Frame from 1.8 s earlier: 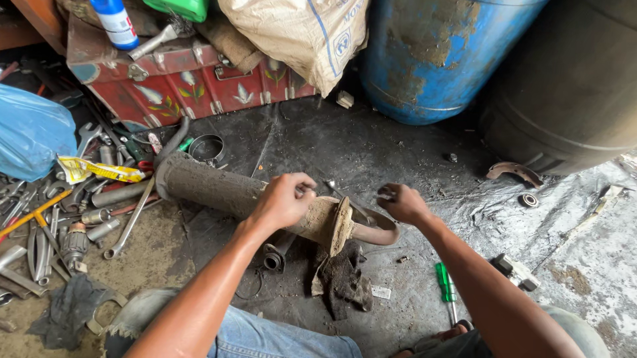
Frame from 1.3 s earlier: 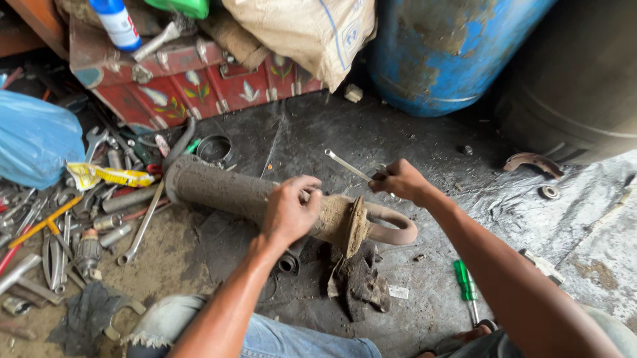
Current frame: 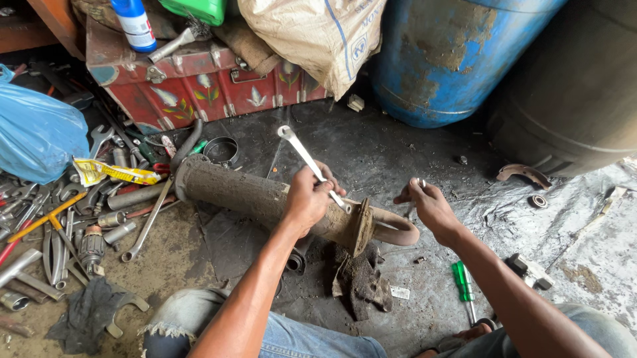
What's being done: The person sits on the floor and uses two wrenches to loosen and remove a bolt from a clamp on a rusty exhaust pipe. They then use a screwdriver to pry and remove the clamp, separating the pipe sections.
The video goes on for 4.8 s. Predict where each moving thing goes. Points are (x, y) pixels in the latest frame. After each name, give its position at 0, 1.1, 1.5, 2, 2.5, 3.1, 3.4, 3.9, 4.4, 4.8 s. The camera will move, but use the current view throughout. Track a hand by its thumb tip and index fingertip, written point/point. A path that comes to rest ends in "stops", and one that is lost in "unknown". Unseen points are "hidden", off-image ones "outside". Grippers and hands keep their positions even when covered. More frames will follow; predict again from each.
long silver ring wrench: (314, 168) (348, 179) (346, 174) (357, 165) (367, 165) (363, 154) (355, 175) (343, 193) (351, 181) (355, 173)
short metal wrench: (414, 199) (388, 184) (370, 205) (367, 230) (361, 232) (363, 236) (403, 189) (384, 191) (377, 208) (339, 284)
left hand: (330, 183)/(334, 178) (361, 198)/(365, 195) (354, 198)/(361, 191) (361, 190)/(366, 186) (368, 192)/(371, 190) (364, 178)/(367, 183) (361, 197)/(366, 196) (357, 206)/(363, 203) (355, 204)/(361, 199) (357, 184)/(358, 191)
right hand: (414, 180)/(403, 198) (384, 176)/(379, 187) (365, 205)/(366, 214) (361, 233)/(362, 228) (360, 240)/(359, 232) (376, 234)/(365, 232) (403, 177)/(395, 194) (378, 184)/(375, 198) (370, 205)/(371, 216) (358, 299)/(340, 284)

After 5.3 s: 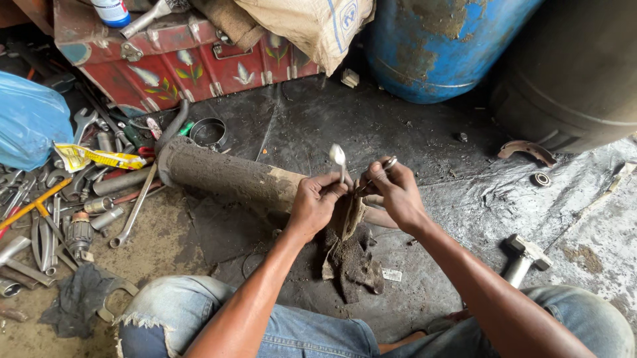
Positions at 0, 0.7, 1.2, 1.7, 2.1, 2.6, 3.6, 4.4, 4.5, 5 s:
long silver ring wrench: (343, 171) (337, 184) (331, 200) (334, 188) (355, 139) (405, 195) hidden (308, 144) (321, 146) (338, 162)
short metal wrench: (378, 172) (373, 168) (374, 167) (367, 171) (363, 191) (360, 215) hidden (406, 172) (403, 178) (399, 165)
left hand: (347, 187)/(353, 185) (345, 194)/(351, 191) (343, 201)/(350, 196) (344, 196)/(349, 191) (350, 174)/(355, 172) (364, 162)/(361, 168) (342, 168)/(340, 170) (334, 178)/(333, 175) (342, 184)/(340, 182) (350, 190)/(348, 187)
right hand: (376, 163)/(370, 176) (368, 160)/(365, 177) (369, 157)/(367, 173) (358, 171)/(356, 183) (357, 195)/(353, 199) (374, 223)/(357, 213) (403, 163)/(393, 163) (386, 168)/(385, 159) (388, 174)/(387, 172) (388, 163)/(392, 160)

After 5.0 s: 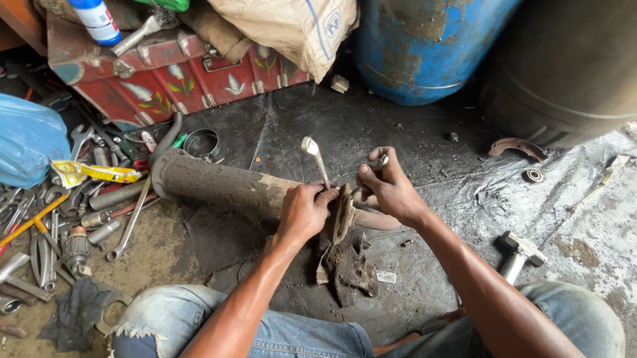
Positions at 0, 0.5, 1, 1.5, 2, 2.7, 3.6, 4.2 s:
long silver ring wrench: (320, 167) (324, 173) (344, 160) (328, 153) (330, 143) (323, 141) (321, 159) (321, 167)
short metal wrench: (377, 167) (360, 169) (355, 171) (350, 177) (346, 182) (349, 191) (342, 192) (347, 185)
left hand: (333, 194)/(333, 191) (335, 192)/(333, 193) (331, 191)/(333, 187) (327, 191)/(334, 181) (331, 171)/(335, 183) (330, 167)/(335, 179) (325, 186)/(332, 187) (325, 190)/(333, 187)
right hand: (366, 166)/(371, 163) (347, 176)/(358, 171) (346, 183)/(348, 173) (342, 184)/(346, 183) (341, 191)/(341, 187) (356, 197)/(344, 193) (343, 200)/(339, 197) (339, 189)/(342, 187)

